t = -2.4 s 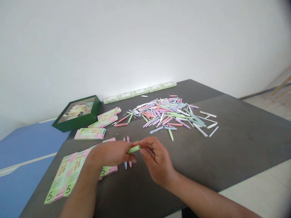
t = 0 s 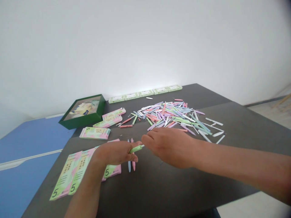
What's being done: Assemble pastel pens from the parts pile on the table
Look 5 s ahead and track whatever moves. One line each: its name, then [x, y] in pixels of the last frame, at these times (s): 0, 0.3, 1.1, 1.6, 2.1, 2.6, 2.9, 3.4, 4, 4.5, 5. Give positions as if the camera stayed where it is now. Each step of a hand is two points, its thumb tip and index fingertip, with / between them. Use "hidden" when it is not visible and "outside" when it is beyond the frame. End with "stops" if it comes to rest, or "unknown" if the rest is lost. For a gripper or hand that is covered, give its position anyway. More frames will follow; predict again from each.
green pen upper barrel: [136, 148] [137, 148] [137, 150] [136, 150] [136, 150] [137, 151] [138, 152] [140, 152] [140, 153] [140, 155] [138, 155]
green tapered pen lower barrel: [176, 140] [176, 140] [176, 140] [176, 140] [175, 136] [172, 141] [170, 141] [161, 145] [158, 147] stops
white ink refill: [143, 146] [147, 144] [149, 146] [149, 145] [149, 146] [150, 147] [150, 148] [149, 150] [148, 150] [147, 152] [145, 152]
left hand: [137, 159]/[137, 155] [138, 160]/[143, 147] [139, 160]/[143, 152] [139, 158]/[141, 153] [138, 159]/[141, 154] [135, 160]/[143, 149] [136, 161]/[143, 148] [139, 163]/[142, 157] [138, 164]/[143, 156] [138, 166]/[143, 158] [136, 165]/[142, 153]
right hand: [154, 148]/[148, 147] [158, 149]/[150, 144] [149, 157]/[143, 138] [180, 135]/[184, 136] [179, 139]/[178, 138] [178, 144]/[174, 142] [177, 144]/[172, 143] [167, 147]/[162, 146] [165, 150]/[157, 149] [162, 151]/[158, 148] [159, 150]/[159, 150]

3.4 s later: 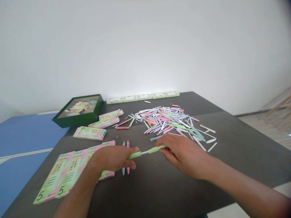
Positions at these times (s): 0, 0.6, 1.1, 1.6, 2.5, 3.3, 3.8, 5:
green pen upper barrel: [135, 155] [135, 155] [135, 157] [133, 158] [133, 158] [132, 157] [132, 157] [134, 162]
green tapered pen lower barrel: [157, 148] [154, 150] [154, 152] [154, 151] [161, 151] [175, 142] [161, 137] [160, 133]
white ink refill: [145, 153] [144, 154] [143, 155] [141, 155] [144, 155] [158, 149] [157, 146] [163, 144]
left hand: [133, 166]/[137, 160] [133, 167]/[138, 160] [133, 169]/[138, 161] [131, 168]/[138, 156] [130, 168]/[139, 157] [131, 165]/[137, 151] [130, 165]/[139, 153] [132, 170]/[139, 157]
right hand: [163, 151]/[158, 149] [161, 153]/[153, 152] [158, 155]/[154, 152] [155, 153]/[155, 154] [164, 154]/[161, 149] [182, 139]/[177, 139] [161, 133]/[158, 133] [160, 130]/[157, 132]

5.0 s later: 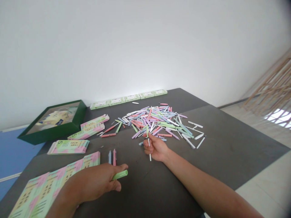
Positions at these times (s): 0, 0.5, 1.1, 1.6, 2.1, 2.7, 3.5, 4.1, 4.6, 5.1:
green pen upper barrel: [120, 175] [120, 175] [121, 176] [121, 177] [122, 176] [123, 177] [123, 177] [122, 178] [123, 179] [123, 181]
green tapered pen lower barrel: [148, 136] [151, 129] [153, 124] [152, 123] [150, 129] [154, 132] [148, 140] [148, 141] [143, 141] [154, 147]
white ink refill: [150, 150] [148, 144] [149, 142] [148, 146] stops
left hand: [117, 186]/[126, 167] [118, 185]/[128, 168] [117, 186]/[127, 167] [118, 185]/[127, 167] [119, 185]/[127, 167] [119, 186]/[128, 168] [118, 186]/[128, 170] [118, 186]/[128, 169] [119, 189]/[128, 171] [119, 192]/[129, 172]
right hand: [148, 134]/[145, 136] [150, 129]/[147, 131] [151, 127]/[149, 129] [152, 127]/[149, 127] [150, 135]/[146, 132] [153, 129]/[147, 127] [148, 142]/[143, 141] [148, 143]/[142, 141] [146, 145]/[140, 137] [158, 148]/[156, 147]

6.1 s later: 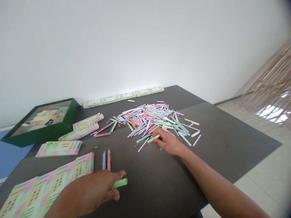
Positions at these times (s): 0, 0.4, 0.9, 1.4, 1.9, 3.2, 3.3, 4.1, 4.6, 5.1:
green pen upper barrel: [119, 183] [118, 181] [115, 181] [113, 179] [112, 177] [112, 178] [110, 177] [107, 175] [108, 173] [109, 169]
green tapered pen lower barrel: [154, 139] [165, 125] hidden hidden hidden hidden [147, 159] hidden hidden hidden
white ink refill: [143, 145] [143, 145] [143, 145] [143, 145] [137, 146] [120, 184] [118, 182] [120, 171] [119, 171] [120, 166]
left hand: [113, 195]/[125, 174] [113, 192]/[124, 172] [111, 191]/[122, 172] [108, 191]/[120, 170] [108, 190]/[120, 168] [108, 193]/[117, 180] [108, 192]/[121, 172] [109, 186]/[117, 174] [109, 185]/[117, 174] [112, 182]/[113, 182]
right hand: [156, 140]/[154, 137] [165, 125]/[166, 124] [167, 128]/[165, 126] [149, 140]/[144, 138] [149, 143]/[144, 139] [122, 194]/[111, 167] [131, 181]/[125, 144] [149, 143]/[150, 142] [144, 145]/[142, 144] [143, 147]/[139, 145]

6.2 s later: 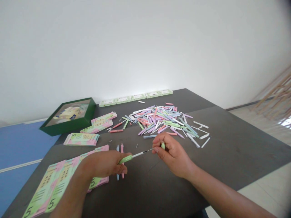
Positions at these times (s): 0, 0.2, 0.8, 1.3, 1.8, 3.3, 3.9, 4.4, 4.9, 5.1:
green pen upper barrel: [126, 159] [126, 159] [127, 160] [126, 161] [126, 161] [130, 165] stops
green tapered pen lower barrel: [163, 145] [162, 146] [157, 151] [163, 147] [163, 146] [144, 159] stops
left hand: [125, 169]/[129, 165] [124, 170]/[129, 167] [125, 172]/[128, 171] [127, 173]/[128, 170] [124, 172]/[129, 169] [127, 175]/[134, 168] [126, 177]/[132, 171] stops
right hand: [156, 149]/[155, 144] [155, 149]/[153, 144] [150, 155]/[146, 147] [163, 148]/[160, 146] [166, 143]/[166, 143] [144, 162]/[142, 160] [145, 164]/[145, 160] [142, 169]/[141, 152] [146, 165]/[147, 157] [144, 168]/[147, 158]

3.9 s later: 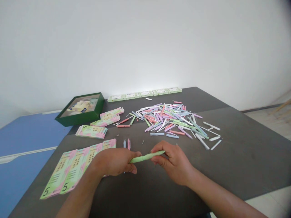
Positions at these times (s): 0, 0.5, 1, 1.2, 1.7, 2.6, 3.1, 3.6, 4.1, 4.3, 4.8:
green pen upper barrel: [136, 160] [136, 160] [136, 159] [137, 159] [137, 159] [139, 159] [138, 159] [139, 158] [144, 157] [138, 155] [157, 126]
green tapered pen lower barrel: [154, 155] [153, 156] [153, 155] [152, 155] [151, 156] [149, 157] [151, 156] [152, 154] [148, 156] [153, 151] [165, 141]
left hand: [133, 170]/[139, 165] [133, 171]/[138, 167] [133, 170]/[138, 168] [133, 169]/[139, 167] [135, 171]/[140, 165] [135, 171]/[140, 166] [135, 172]/[141, 165] [136, 172]/[140, 166] [140, 168]/[141, 164] [140, 162]/[137, 163] [140, 156]/[142, 138]
right hand: [153, 160]/[153, 156] [150, 165]/[149, 148] [154, 161]/[155, 153] [152, 164]/[155, 155] [153, 161]/[158, 156] [155, 161]/[155, 159] [157, 159]/[160, 157] [157, 158]/[159, 156] [152, 164]/[152, 157] [144, 160]/[142, 155] [158, 131]/[152, 130]

